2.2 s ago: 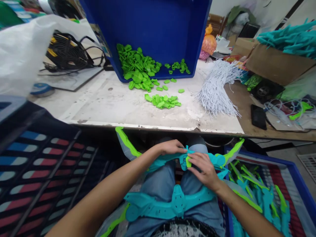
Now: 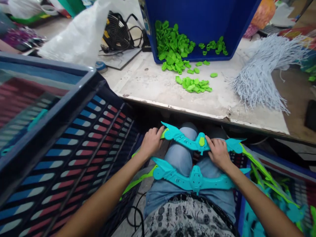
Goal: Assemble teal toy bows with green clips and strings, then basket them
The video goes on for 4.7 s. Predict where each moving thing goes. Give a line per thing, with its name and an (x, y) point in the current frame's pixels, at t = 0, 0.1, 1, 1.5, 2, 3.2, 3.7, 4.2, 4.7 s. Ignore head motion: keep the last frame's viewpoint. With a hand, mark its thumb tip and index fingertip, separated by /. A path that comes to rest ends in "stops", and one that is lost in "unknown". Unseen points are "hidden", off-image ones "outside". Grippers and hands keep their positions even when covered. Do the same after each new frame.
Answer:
teal toy bow with green limbs: (196, 179) (196, 179) (196, 179) (196, 179) (196, 179) (196, 170) (197, 170) (196, 171) (196, 169)
small green clip: hidden hidden hidden hidden hidden (206, 104) (203, 112) (197, 171) (196, 171)
left hand: (160, 139)/(162, 127) (162, 140)/(164, 126) (166, 135)/(165, 138) (164, 142)/(161, 144) (165, 134)/(163, 138) (201, 167)/(200, 158) (200, 165)/(201, 162) (201, 165)/(199, 166) (200, 169)/(196, 165)
right hand: (210, 151)/(205, 137) (213, 150)/(206, 138) (169, 128)/(171, 128) (169, 129)/(169, 129) (191, 90)/(188, 88) (206, 101)/(200, 104) (202, 116)/(200, 111) (200, 177)/(194, 173) (195, 173)/(196, 160)

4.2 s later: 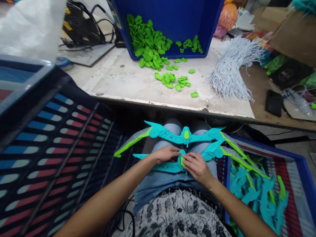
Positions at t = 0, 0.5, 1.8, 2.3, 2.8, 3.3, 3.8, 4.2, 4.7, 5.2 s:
teal toy bow with green limbs: (182, 161) (182, 160) (186, 165) (187, 165) (187, 164) (192, 167) (181, 164) stops
small green clip: (195, 95) (195, 95) (200, 99) (188, 166) (187, 167) hidden hidden hidden hidden hidden
white string: hidden hidden hidden hidden hidden hidden hidden hidden (250, 100) (245, 147)
left hand: (185, 154)/(185, 157) (185, 158)/(183, 156) (189, 156)/(179, 162) (190, 153)/(181, 162) (189, 165)/(185, 163) (190, 174)/(189, 162) (171, 171)/(186, 164) (179, 143)/(182, 134) (177, 138)/(181, 129) (227, 165)/(222, 163)
right hand: (185, 166)/(180, 163) (182, 164)/(182, 151) (198, 99)/(198, 98) (189, 172)/(187, 166) (188, 170)/(188, 157) (191, 172)/(192, 162) (209, 151)/(203, 147) (224, 95)/(225, 97) (236, 118)/(234, 119) (230, 180)/(225, 181)

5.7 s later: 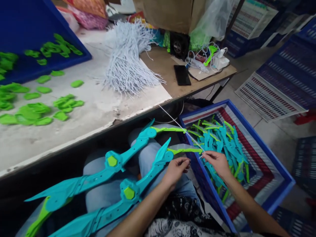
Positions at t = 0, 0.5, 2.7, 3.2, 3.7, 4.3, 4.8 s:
teal toy bow with green limbs: (129, 194) (128, 192) (143, 186) stops
white string: (182, 127) (175, 123) (173, 180) stops
white string: hidden hidden (172, 98) (179, 113) (170, 119) (169, 123) (122, 156)
left hand: (191, 159)/(191, 161) (197, 156)/(199, 156) (126, 169)/(131, 165) (175, 145)/(178, 145) (184, 134)/(186, 134) (182, 136)/(181, 139) outside
right hand: (200, 156)/(199, 156) (204, 152)/(201, 152) (175, 101)/(176, 103) (192, 129)/(191, 131) (189, 128)/(187, 130) (184, 133)/(183, 128) (185, 133)/(186, 121)

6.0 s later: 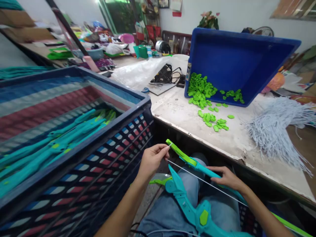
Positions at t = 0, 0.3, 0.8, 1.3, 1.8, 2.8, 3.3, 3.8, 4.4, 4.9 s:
teal toy bow with green limbs: (225, 182) (222, 181) (222, 182) (222, 183) (214, 184) (211, 176) (214, 181) (209, 187) (209, 191) (209, 195)
white string: (212, 186) (209, 185) (208, 185) (211, 186) (199, 181) (214, 186) (217, 188) (218, 193) (227, 211) (213, 219)
left hand: (170, 146)/(169, 149) (168, 147)/(168, 150) (167, 146)/(167, 149) (170, 145)/(167, 141) (170, 149)/(170, 147) (166, 139)/(166, 141) (169, 143)/(169, 143) (168, 143)/(170, 142) (170, 149)/(172, 150) (166, 157)/(169, 156)
right hand: (212, 179)/(204, 168) (210, 178)/(204, 168) (210, 178)/(204, 169) (210, 180)/(204, 170) (174, 146)/(171, 143) (168, 152)/(167, 156) (170, 141)/(166, 140) (170, 142)/(166, 141) (172, 149)/(168, 151) (171, 151)/(170, 153)

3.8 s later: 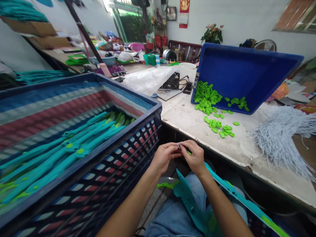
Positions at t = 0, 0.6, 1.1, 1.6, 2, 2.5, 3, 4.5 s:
teal toy bow with green limbs: (228, 187) (227, 191) (227, 194) (224, 200) stops
teal toy bow with green limbs: (209, 221) (209, 221) (209, 221) (215, 226) (213, 228) outside outside outside
white string: (181, 234) (181, 234) (181, 234) outside outside outside outside (197, 204)
white string: (230, 197) (238, 215) (223, 224) (203, 196) stops
left hand: (180, 146)/(181, 146) (180, 153)/(182, 154) (176, 160)/(178, 159) outside (156, 220)/(152, 233) (168, 203)/(168, 203) (167, 167)/(167, 169) (164, 167)/(165, 164)
right hand: (182, 146)/(178, 145) (182, 153)/(179, 155) (180, 155)/(178, 157) (163, 185)/(158, 185) (167, 186)/(161, 175) (174, 190)/(171, 175) (176, 188)/(174, 174) (188, 133)/(189, 136)

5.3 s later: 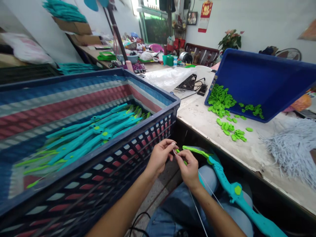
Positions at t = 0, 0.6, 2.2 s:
teal toy bow with green limbs: (208, 224) (211, 221) outside
white string: (198, 214) (201, 205) (191, 233)
white string: (215, 197) hidden (224, 207)
left hand: (177, 144)/(176, 144) (182, 146)/(179, 149) (190, 221)/(201, 215)
right hand: (179, 154)/(177, 158) (181, 148)/(178, 142) (231, 197)/(236, 186)

